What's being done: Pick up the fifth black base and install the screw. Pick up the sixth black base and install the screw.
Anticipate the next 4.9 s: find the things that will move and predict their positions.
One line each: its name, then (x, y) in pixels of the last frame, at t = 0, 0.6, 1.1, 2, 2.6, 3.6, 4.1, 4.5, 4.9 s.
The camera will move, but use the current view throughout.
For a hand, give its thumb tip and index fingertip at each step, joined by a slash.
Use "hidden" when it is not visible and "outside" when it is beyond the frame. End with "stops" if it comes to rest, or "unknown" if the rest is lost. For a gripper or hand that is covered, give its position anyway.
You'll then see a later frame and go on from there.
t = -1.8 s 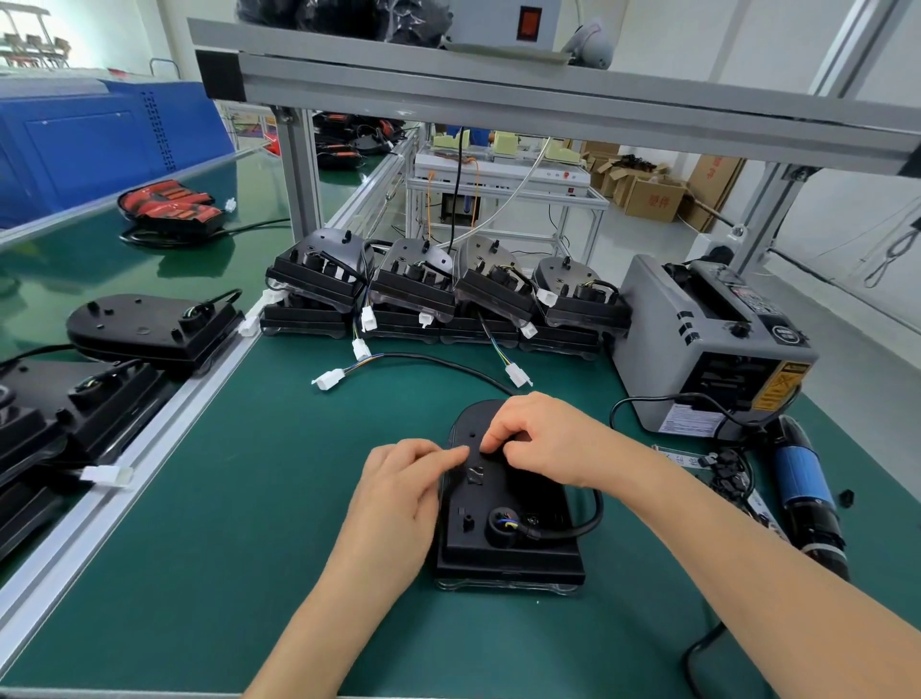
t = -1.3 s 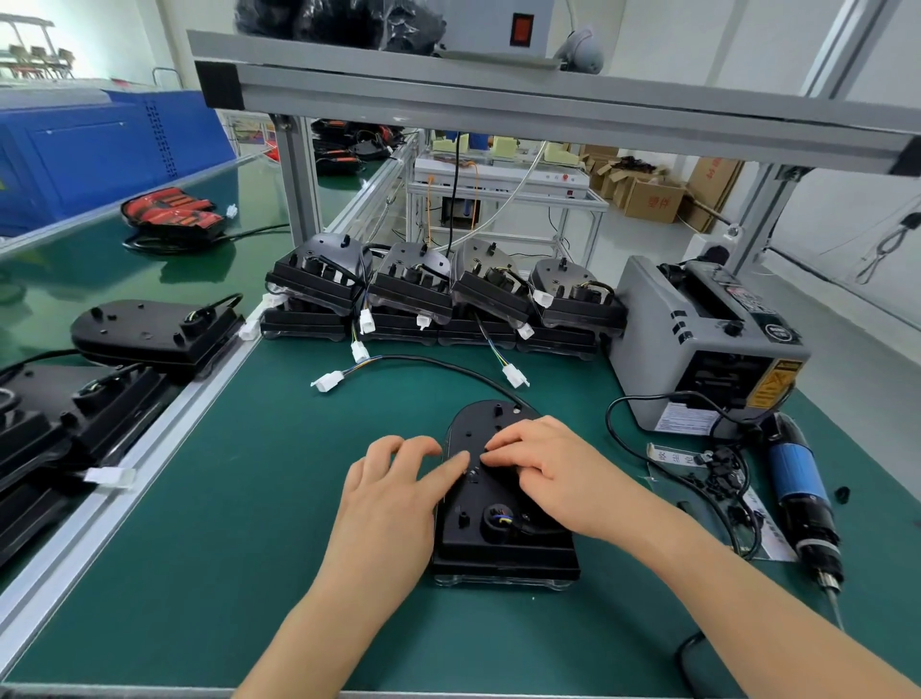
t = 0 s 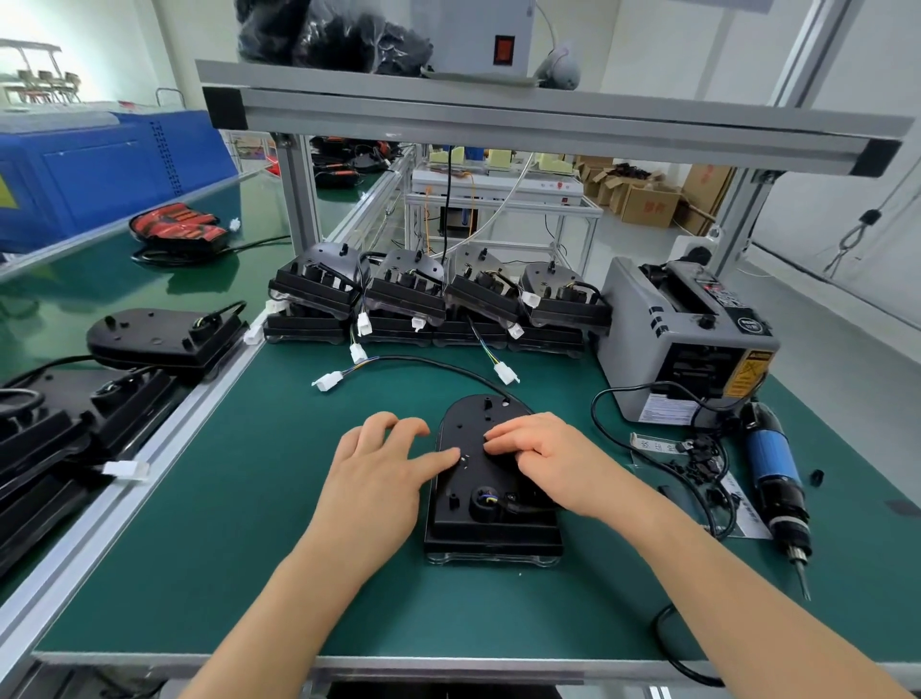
black plastic base with cable: (492, 483) (502, 490) (509, 495) (487, 429) (401, 398) (53, 347) (71, 348) (85, 349) (85, 349)
left hand: (391, 500)/(443, 460) (454, 461)/(431, 510) (358, 366)/(349, 346) (420, 430)/(446, 437) (385, 434)/(383, 406) (75, 346)/(31, 387) unknown
right hand: (528, 451)/(482, 446) (509, 461)/(527, 464) (516, 467)/(526, 457) (507, 406)/(509, 406) (421, 345)/(422, 342) (385, 410)/(379, 400) (424, 415)/(416, 410) (451, 398)/(443, 392) (466, 406)/(460, 399)

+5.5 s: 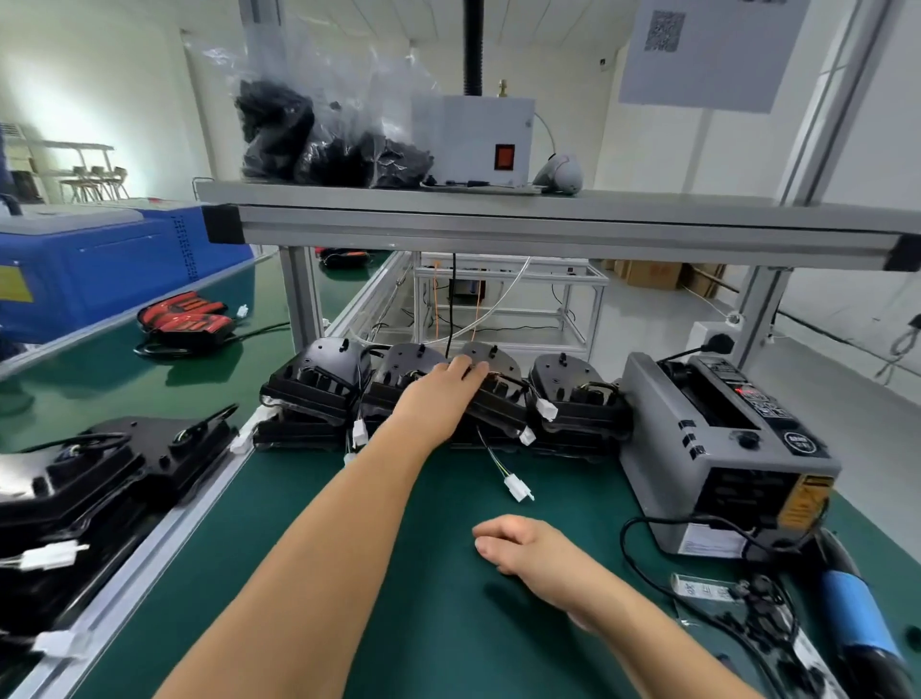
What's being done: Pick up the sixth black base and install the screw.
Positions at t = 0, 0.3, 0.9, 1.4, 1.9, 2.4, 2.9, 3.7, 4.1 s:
black plastic base with cable: (491, 389) (487, 406) (479, 579) (487, 608) (492, 653) (488, 665) stops
left hand: (440, 405)/(481, 357) (449, 426)/(480, 365) (457, 647)/(467, 541) outside/(468, 594) outside outside outside (530, 677)/(544, 677) (525, 681)/(539, 663)
right hand: (474, 539)/(468, 531) (492, 532)/(484, 521) (524, 580)/(523, 563) (514, 638)/(532, 585) outside/(532, 618) (641, 662)/(628, 650) (732, 666)/(718, 648) (541, 691)/(529, 666) (545, 677)/(529, 678)

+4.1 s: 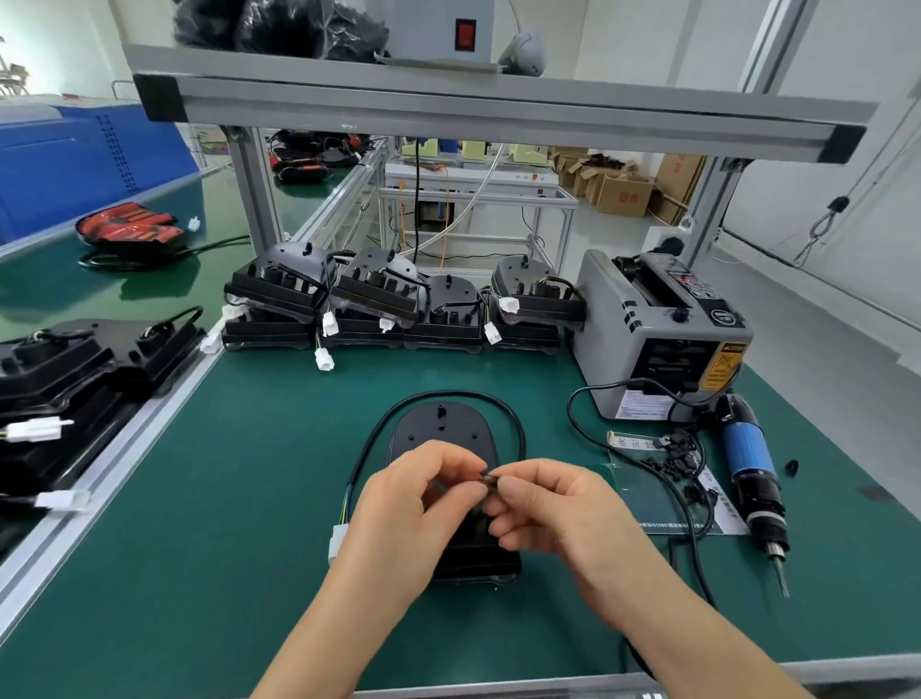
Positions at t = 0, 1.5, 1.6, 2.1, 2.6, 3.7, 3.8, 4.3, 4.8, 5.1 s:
small black cable clip: (488, 481) (474, 506) (472, 505) (473, 505) (471, 501) (479, 521) (480, 519) hidden hidden hidden
left hand: (478, 488)/(488, 468) (465, 504)/(466, 504) (464, 506)/(467, 509) (465, 517)/(473, 515) (446, 517)/(453, 505) (467, 526)/(471, 523) (465, 526)/(469, 521) (462, 527)/(461, 527) stops
right hand: (495, 487)/(481, 486) (483, 509)/(489, 513) (481, 506)/(487, 511) (465, 517)/(493, 506) (469, 500)/(459, 486) (479, 516)/(464, 510) (479, 516)/(467, 513) (626, 442)/(613, 447) (656, 460)/(656, 463) (656, 451)/(656, 463)

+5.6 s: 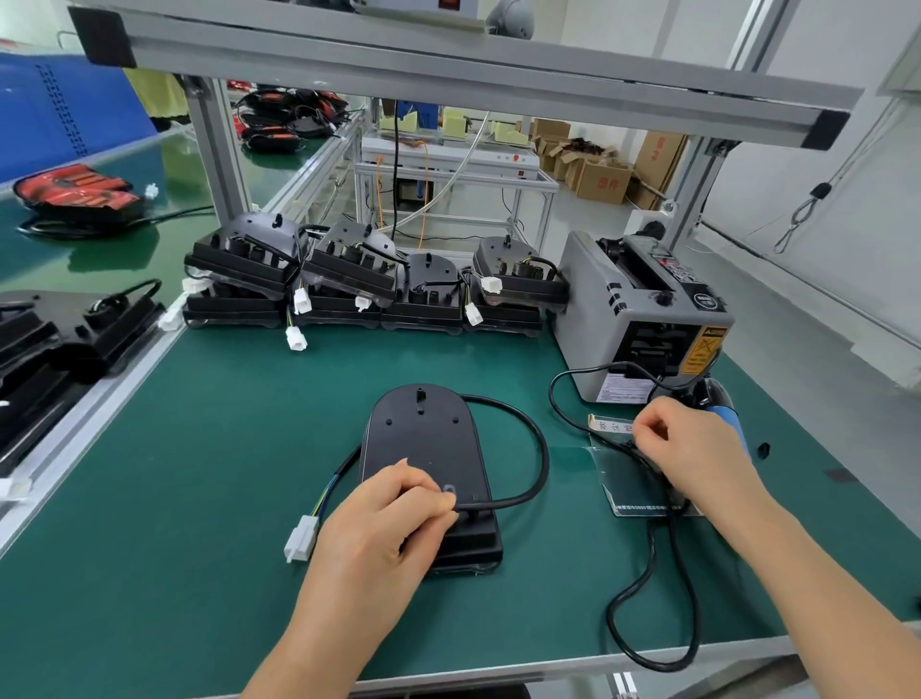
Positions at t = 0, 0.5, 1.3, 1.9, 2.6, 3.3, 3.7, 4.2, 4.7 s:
small screw: hidden (480, 475) (446, 492) (449, 496) (442, 502) (443, 502) (442, 504) (450, 501) (442, 502)
left hand: (443, 512)/(445, 512) (440, 512)/(445, 513) (444, 506)/(442, 509) (434, 520)/(431, 519) (435, 521)/(433, 518) (399, 530)/(425, 512) (395, 533)/(423, 515) (402, 537)/(427, 514) (403, 542)/(426, 517)
right hand: (641, 422)/(636, 432) (483, 477)/(478, 479) (439, 489)/(445, 492) (446, 493)/(446, 495) (432, 500)/(442, 498) (440, 497)/(449, 497) (443, 505)/(445, 498) (444, 497)/(448, 495) (437, 496)/(446, 498)

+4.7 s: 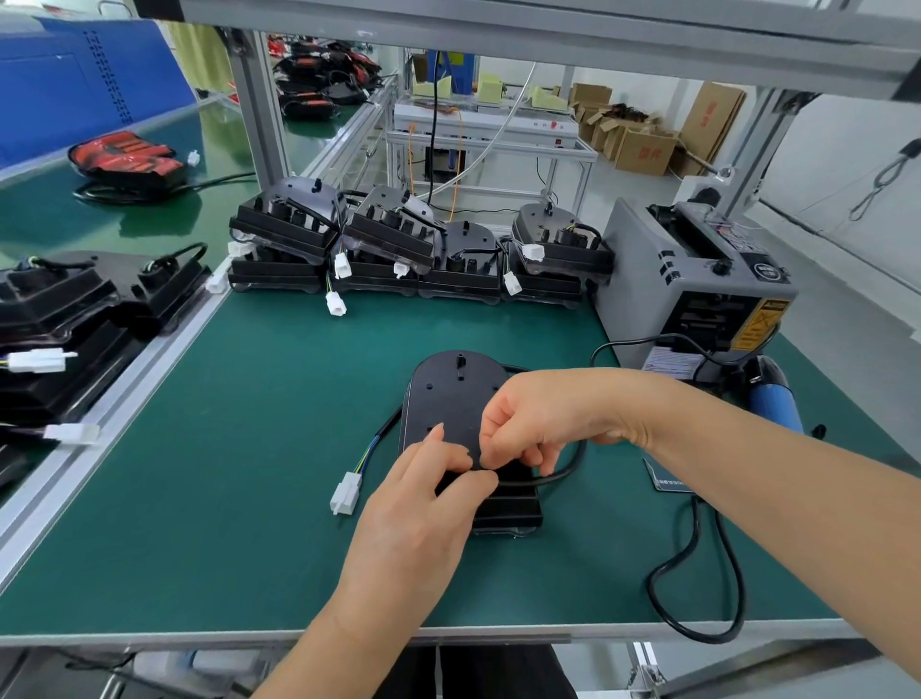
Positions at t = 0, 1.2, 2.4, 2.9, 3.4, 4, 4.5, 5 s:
blue and black electric screwdriver: (774, 408) (774, 408) (775, 428) (863, 351) (618, 256) (567, 270) (555, 275) (550, 284)
right hand: (478, 459)/(488, 461) (484, 460)/(492, 459) (727, 419)/(759, 417) (846, 317)/(798, 337) (620, 208)/(595, 232) (577, 219)/(558, 243) (565, 224)/(544, 248) (548, 227)/(533, 240)

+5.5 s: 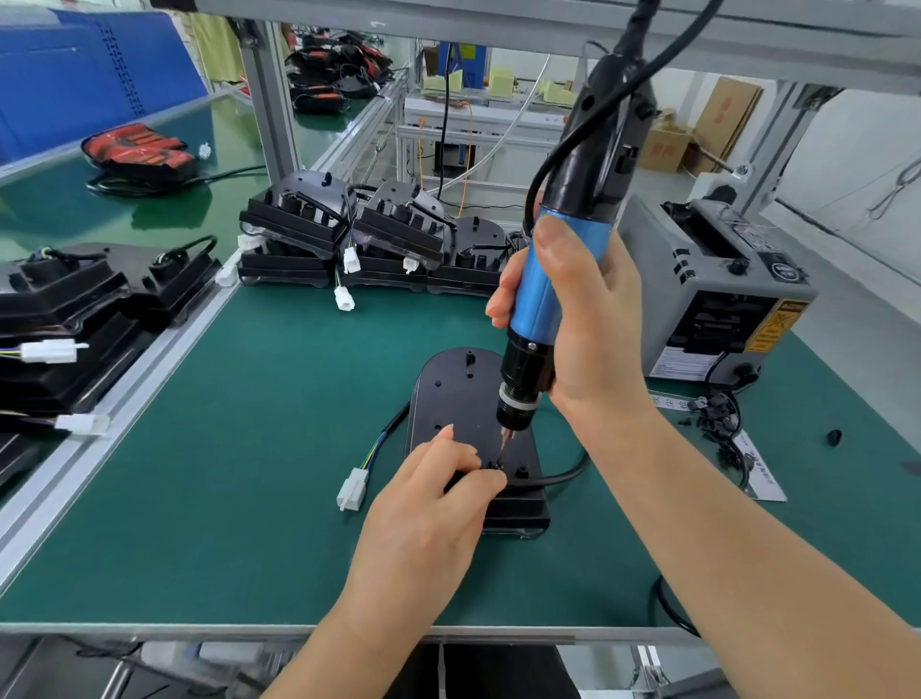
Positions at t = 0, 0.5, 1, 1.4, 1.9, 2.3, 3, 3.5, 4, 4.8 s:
blue and black electric screwdriver: (554, 281) (552, 284) (812, 272) (805, 376) (778, 429) (766, 434) (791, 423) (801, 433) (801, 433) hidden
left hand: (455, 484)/(475, 476) (455, 485)/(475, 478) (455, 488)/(476, 484) (460, 487)/(478, 480) (463, 486)/(478, 480) (462, 488)/(477, 482) (466, 490)/(480, 486) (471, 477)/(483, 477) stops
right hand: (533, 225)/(525, 235) (530, 225)/(525, 239) (818, 216)/(789, 242) (795, 352)/(790, 367) (740, 399)/(780, 413) (731, 392)/(775, 423) (742, 416)/(794, 401) (775, 334)/(769, 342) (735, 335)/(740, 342) (729, 319)/(731, 325)

